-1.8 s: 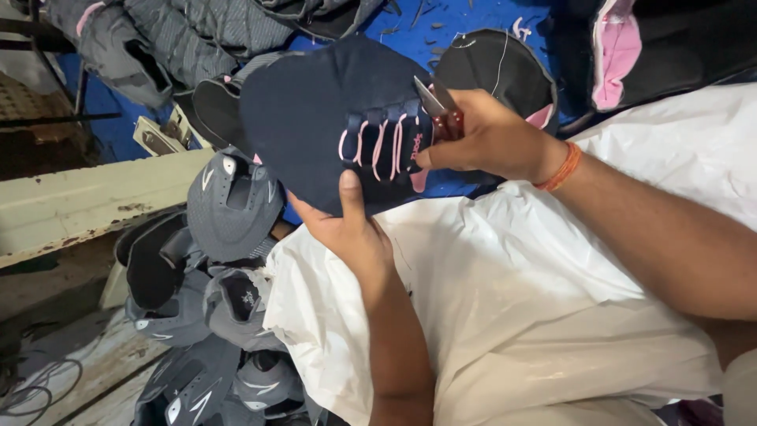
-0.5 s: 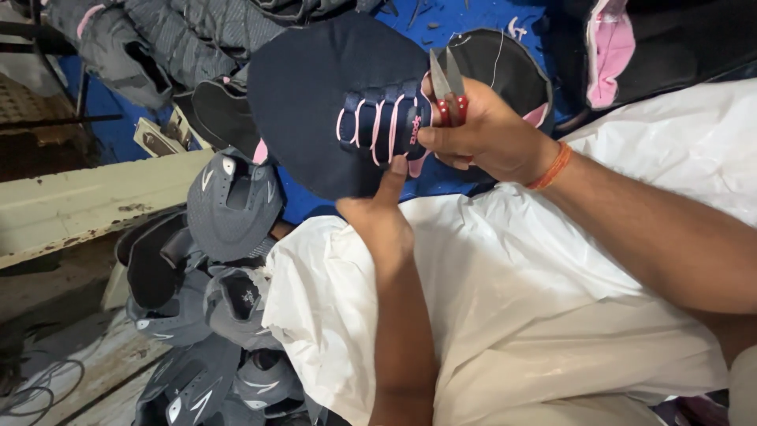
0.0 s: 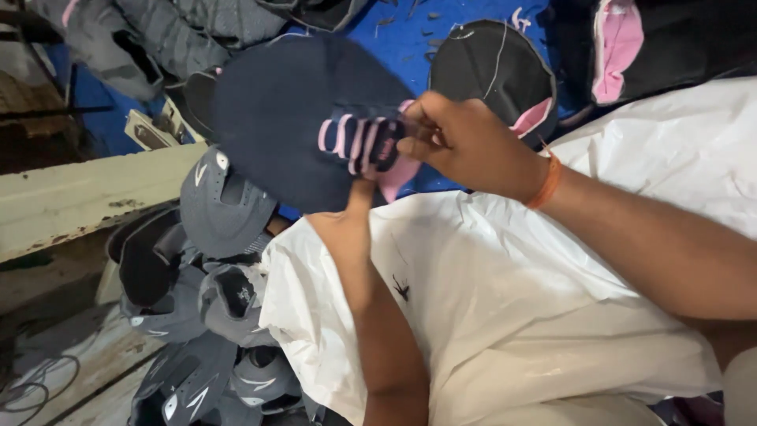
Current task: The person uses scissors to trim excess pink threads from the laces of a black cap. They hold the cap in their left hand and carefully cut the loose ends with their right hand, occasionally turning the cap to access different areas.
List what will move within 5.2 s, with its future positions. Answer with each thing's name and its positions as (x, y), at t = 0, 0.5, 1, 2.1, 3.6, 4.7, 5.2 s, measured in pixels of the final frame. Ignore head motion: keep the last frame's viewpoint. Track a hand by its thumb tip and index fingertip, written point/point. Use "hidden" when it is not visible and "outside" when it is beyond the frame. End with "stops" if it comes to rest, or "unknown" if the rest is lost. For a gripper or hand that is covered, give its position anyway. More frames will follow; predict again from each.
navy shoe upper with pink laces: (313, 121) (314, 128) (325, 128) (327, 128) (320, 134) (329, 140) (324, 139)
red-handled thread snips: (420, 128) (390, 158) (389, 168) (393, 163) (394, 158) (395, 141) (413, 121)
left hand: (369, 170)/(332, 147) (358, 178)/(335, 158) (364, 178)/(350, 163) (366, 180)/(353, 164) (359, 175)/(319, 150) (358, 170)/(347, 157) (360, 171)/(338, 157)
right hand: (404, 149)/(412, 125) (406, 172)/(400, 143) (412, 170)/(398, 156) (414, 169)/(405, 154) (406, 177)/(415, 152) (402, 156)/(416, 143) (404, 136)/(416, 131)

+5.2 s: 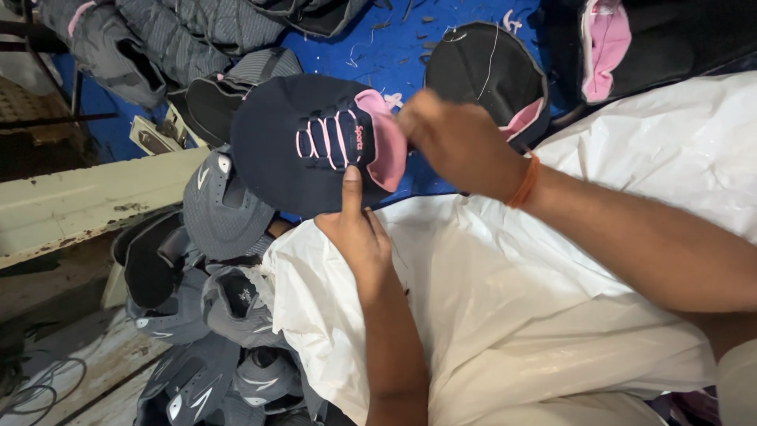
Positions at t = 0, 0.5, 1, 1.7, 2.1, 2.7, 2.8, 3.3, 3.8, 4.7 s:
navy shoe upper with pink laces: (317, 140) (340, 144) (345, 187) (369, 146) (394, 148) (390, 146) (390, 142) (388, 128) (395, 122) (388, 123)
red-handled thread snips: (404, 121) (423, 100) (426, 135) (481, 41) (462, 103) (465, 87) (465, 84) (467, 71) (469, 61) (459, 65)
left hand: (353, 171)/(331, 158) (372, 194)/(348, 165) (375, 199)/(361, 156) (377, 198)/(360, 154) (344, 171)/(360, 153) (380, 187)/(360, 149) (380, 179)/(369, 151) (370, 161)/(361, 143) (365, 244)/(362, 213) (371, 220)/(368, 225)
right hand: (396, 135)/(408, 130) (407, 140)/(408, 110) (417, 184)/(402, 152) (435, 91)/(441, 70) (448, 154)/(445, 134) (444, 149)/(442, 126) (443, 147)/(441, 128) (441, 128)/(428, 98) (436, 111)/(440, 90) (431, 114)/(436, 98)

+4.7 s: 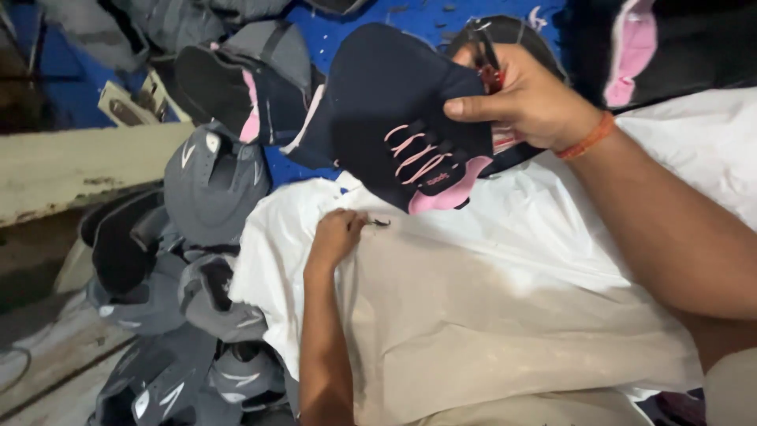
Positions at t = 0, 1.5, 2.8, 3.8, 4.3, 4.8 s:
navy shoe upper with pink laces: (405, 116) (371, 34) hidden hidden hidden hidden
navy shoe upper with pink laces: (511, 35) (511, 35) (336, 91) (436, 105) (440, 95) (447, 80)
red-handled thread snips: (487, 62) hidden (514, 27) (512, 49) (519, 35) (514, 33)
left hand: (363, 218)/(359, 223) (353, 101)/(355, 78) (253, 187)/(316, 175) (369, 151)/(352, 131) (422, 176)/(418, 172) (443, 166)/(444, 155)
right hand: (452, 111)/(458, 94) (456, 61)/(460, 69) (487, 37)/(484, 39) (463, 94)/(446, 66) (468, 81)/(455, 58) (468, 71)/(448, 63)

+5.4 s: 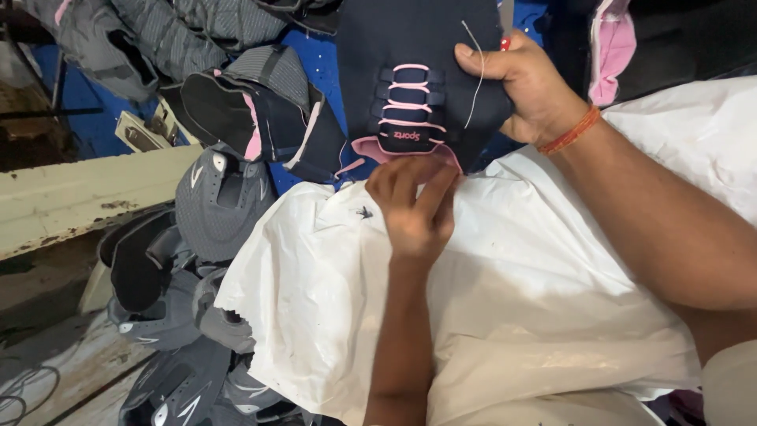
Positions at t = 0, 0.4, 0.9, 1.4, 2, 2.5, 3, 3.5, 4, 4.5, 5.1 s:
navy shoe upper with pink laces: (420, 73) (420, 71) (407, 80) (350, 86) (373, 97) (383, 103) (387, 103) (382, 96) (383, 93) (384, 93) (378, 96)
red-handled thread snips: (506, 26) (516, 24) (491, 56) (445, 114) (399, 172) (405, 176) (406, 173) (393, 150) (393, 153) stops
left hand: (465, 183)/(454, 173) (366, 184)/(367, 168) (391, 172)/(351, 140) (350, 167)/(330, 145) (364, 180)/(356, 161) (367, 179)/(363, 162) (371, 181)/(362, 159) (356, 172)/(338, 145) (361, 174)/(345, 150) (368, 175)/(350, 151) (347, 175)/(284, 162)
right hand: (461, 52)/(436, 52) (466, 45)/(445, 30) (445, 74)/(429, 54) (531, 24)/(495, 31) (409, 183)/(413, 165) (418, 188)/(419, 169) (415, 185)/(410, 163) (404, 169)/(408, 144) (402, 173)/(400, 138) (402, 173)/(402, 138) (402, 175)/(416, 151)

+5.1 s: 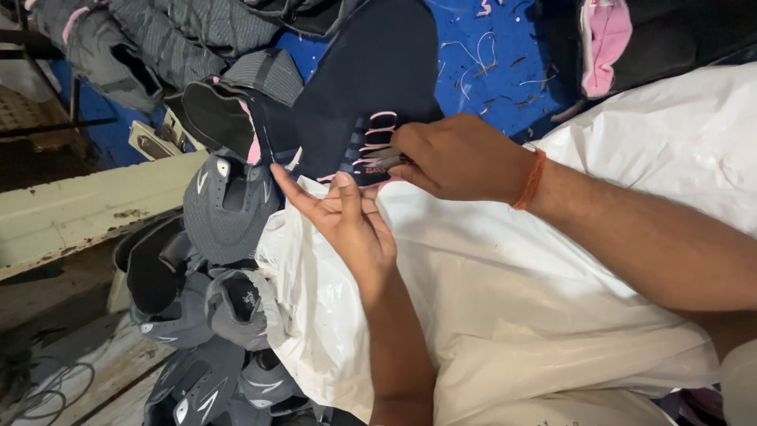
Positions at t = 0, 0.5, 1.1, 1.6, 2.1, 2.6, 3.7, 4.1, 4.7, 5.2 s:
navy shoe upper with pink laces: (369, 95) (367, 87) (368, 86) (371, 90) (368, 92) (372, 92) (386, 98) (383, 96) (383, 97) (361, 107)
red-handled thread snips: (384, 157) (377, 162) (382, 157) (385, 158) (385, 156) (386, 168) (382, 177) (382, 178) (382, 174) (455, 66)
left hand: (341, 177)/(279, 166) (364, 178)/(308, 154) (371, 180)/(318, 159) (374, 179)/(324, 155) (349, 177)/(327, 155) (349, 180)/(321, 157) (361, 183)/(350, 162) (358, 183)/(347, 162) (357, 184)/(345, 160) (351, 180)/(324, 156)
right hand: (396, 175)/(410, 149) (392, 177)/(394, 152) (397, 175)/(402, 155) (399, 176)/(405, 156) (395, 173)/(395, 142) (397, 184)/(402, 157) (403, 188)/(403, 173) (399, 188)/(402, 168) (396, 189)/(399, 164) (414, 113)/(434, 69)

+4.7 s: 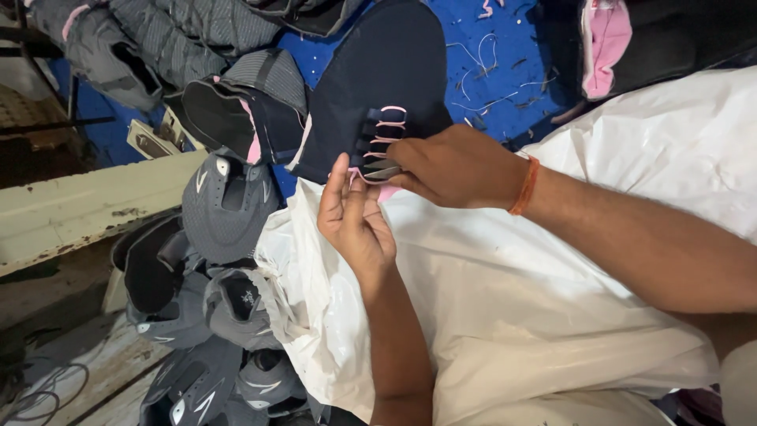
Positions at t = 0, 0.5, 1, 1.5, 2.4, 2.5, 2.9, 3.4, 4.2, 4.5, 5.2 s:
navy shoe upper with pink laces: (381, 95) (360, 105) (390, 96) (417, 174) (396, 113) (386, 137) (382, 137) (366, 131) (374, 122) (377, 121) (374, 127)
red-handled thread snips: (381, 170) (453, 63) (464, 65) (464, 61) (464, 54) (468, 87) (481, 175) (479, 165) hidden hidden hidden
left hand: (356, 182)/(343, 158) (350, 177)/(323, 154) (370, 177)/(345, 154) (360, 139)/(351, 124) (406, 203)/(327, 152) (364, 188)/(315, 164) (349, 185)/(312, 169) (355, 188)/(296, 168) (400, 189)/(409, 181) (368, 200)/(370, 194) (377, 207)/(368, 194)
right hand: (395, 185)/(398, 161) (413, 110)/(431, 67) (416, 103)/(405, 64) (417, 178)/(396, 153) (427, 91)/(428, 79) (429, 148)/(404, 97) (420, 169)/(390, 125) (425, 163)/(415, 146) (419, 149)/(396, 126) (420, 153)/(404, 137) (425, 152)/(409, 138)

